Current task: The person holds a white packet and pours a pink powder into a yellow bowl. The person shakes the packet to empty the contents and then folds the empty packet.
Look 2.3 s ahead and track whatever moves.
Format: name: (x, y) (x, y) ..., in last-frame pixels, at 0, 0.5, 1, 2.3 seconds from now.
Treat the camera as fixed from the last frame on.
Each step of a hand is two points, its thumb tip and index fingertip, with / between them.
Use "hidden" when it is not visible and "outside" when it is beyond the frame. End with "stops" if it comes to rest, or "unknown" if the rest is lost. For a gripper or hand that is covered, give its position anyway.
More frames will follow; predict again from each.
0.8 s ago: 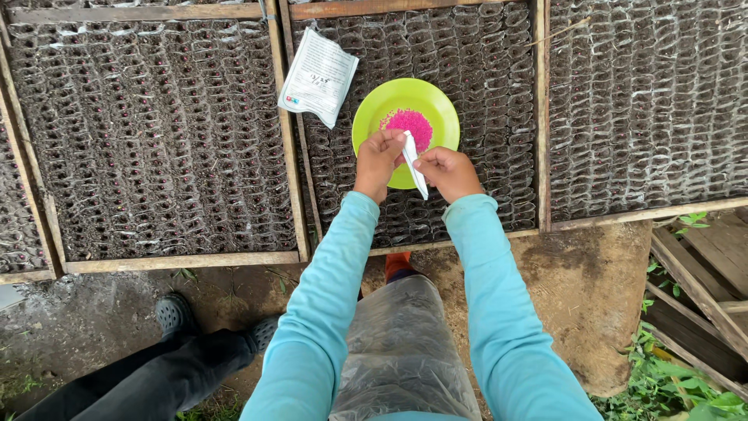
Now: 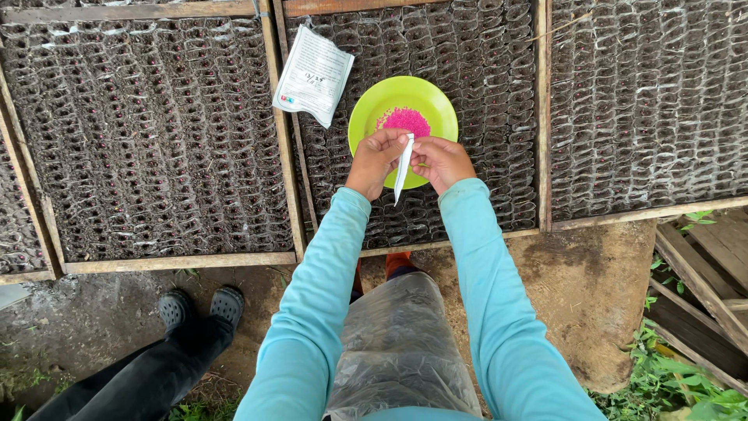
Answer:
small white seed packet: (403, 167) (396, 169) (396, 167) (416, 159)
left hand: (411, 141)/(413, 138) (412, 145)/(413, 142) (402, 145)/(401, 143) (398, 163)/(402, 156)
right hand: (413, 152)/(410, 148) (413, 153)/(411, 151) (403, 153)/(404, 145) (446, 171)/(443, 161)

